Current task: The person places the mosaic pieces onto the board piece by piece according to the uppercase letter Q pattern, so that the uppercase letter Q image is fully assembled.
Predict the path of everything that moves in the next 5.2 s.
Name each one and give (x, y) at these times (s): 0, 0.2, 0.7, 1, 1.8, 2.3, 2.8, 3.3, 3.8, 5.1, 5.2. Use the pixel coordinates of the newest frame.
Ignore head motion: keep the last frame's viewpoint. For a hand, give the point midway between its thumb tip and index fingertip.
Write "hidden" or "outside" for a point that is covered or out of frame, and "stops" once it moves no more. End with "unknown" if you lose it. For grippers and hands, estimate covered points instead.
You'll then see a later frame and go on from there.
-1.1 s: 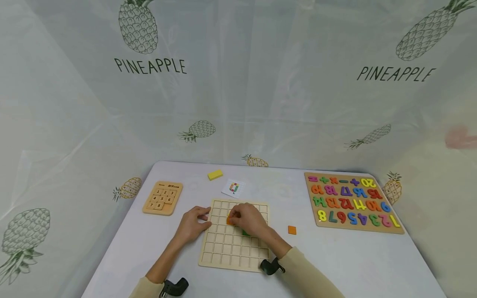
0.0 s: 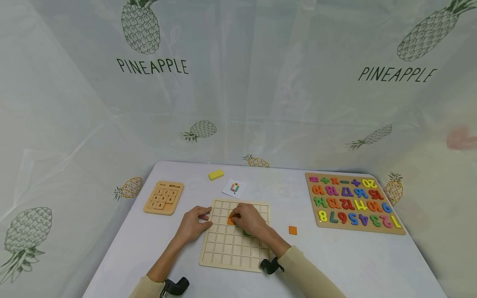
orange square tile: (293, 230) (293, 230) hidden hidden (292, 229) (289, 229) (288, 227) (279, 223) (266, 220) (231, 230) (231, 230)
right hand: (230, 222) (230, 221) (261, 221) (281, 224) (295, 232) (292, 232) (291, 231) (283, 226) (269, 222) (232, 232) (232, 232)

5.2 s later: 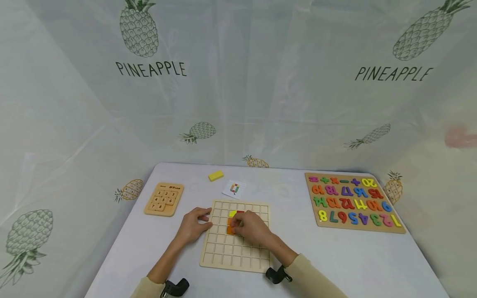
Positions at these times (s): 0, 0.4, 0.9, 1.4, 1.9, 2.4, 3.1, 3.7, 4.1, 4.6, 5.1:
green quarter-circle tile: hidden hidden hidden hidden hidden (298, 258) (296, 247) (286, 241) (263, 241) (250, 241) (247, 242)
right hand: (232, 233) (231, 232) (231, 232) (247, 232) (281, 244) (298, 261) (297, 252) (284, 240) (263, 244) (250, 245) (248, 246)

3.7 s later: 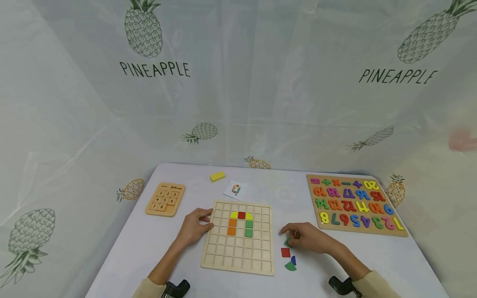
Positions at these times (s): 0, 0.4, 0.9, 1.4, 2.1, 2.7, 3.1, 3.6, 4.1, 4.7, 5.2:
green quarter-circle tile: (288, 243) (264, 243) (251, 242) (249, 244) (247, 244) (246, 244) (244, 244) (229, 240) stops
right hand: (286, 242) (264, 245) (252, 246) (249, 248) (248, 248) (245, 246) (242, 249) (229, 245) (228, 244) (227, 249) (231, 251)

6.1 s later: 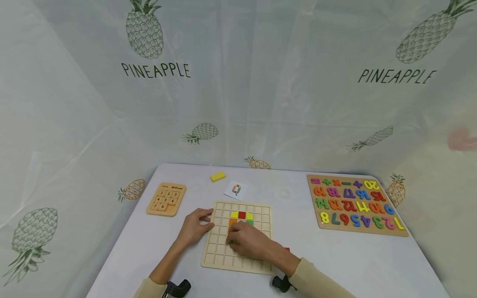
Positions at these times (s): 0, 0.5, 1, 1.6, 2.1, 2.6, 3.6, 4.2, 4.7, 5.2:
red square tile: (287, 249) (287, 249) (287, 249) (287, 249) (285, 246) (255, 238) (240, 241) stops
right hand: (228, 250) (230, 249) (234, 246) (279, 247) (286, 253) (258, 240) (240, 243) (242, 240) (275, 253) (288, 263)

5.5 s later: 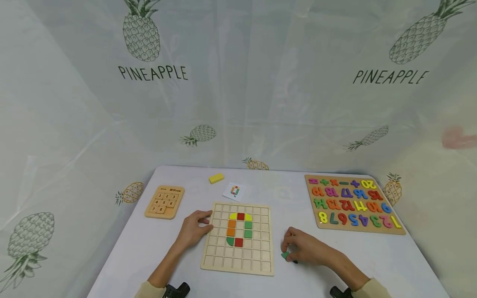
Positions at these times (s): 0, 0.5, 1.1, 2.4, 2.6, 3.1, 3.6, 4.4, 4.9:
green quarter-circle tile: (285, 255) (283, 245) (270, 240) (246, 243) stops
small dark blue tile: (295, 262) (295, 262) (295, 262) (295, 262) (295, 262) (295, 262) (295, 262) (293, 256) (289, 253)
right hand: (286, 262) (284, 250) (270, 243) (247, 246) (246, 246) (246, 245) (274, 240) (294, 258) (293, 259)

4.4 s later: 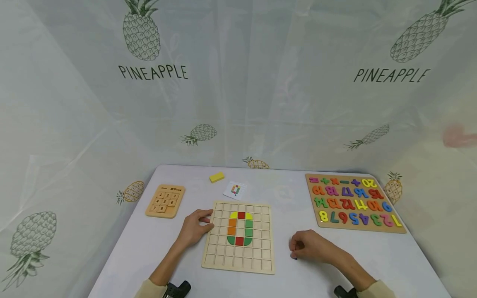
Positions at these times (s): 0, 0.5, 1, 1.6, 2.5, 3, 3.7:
small dark blue tile: (294, 255) (289, 251) (285, 252) (260, 245) (248, 247) stops
right hand: (294, 257) (294, 258) (290, 258) (265, 257) (251, 255) stops

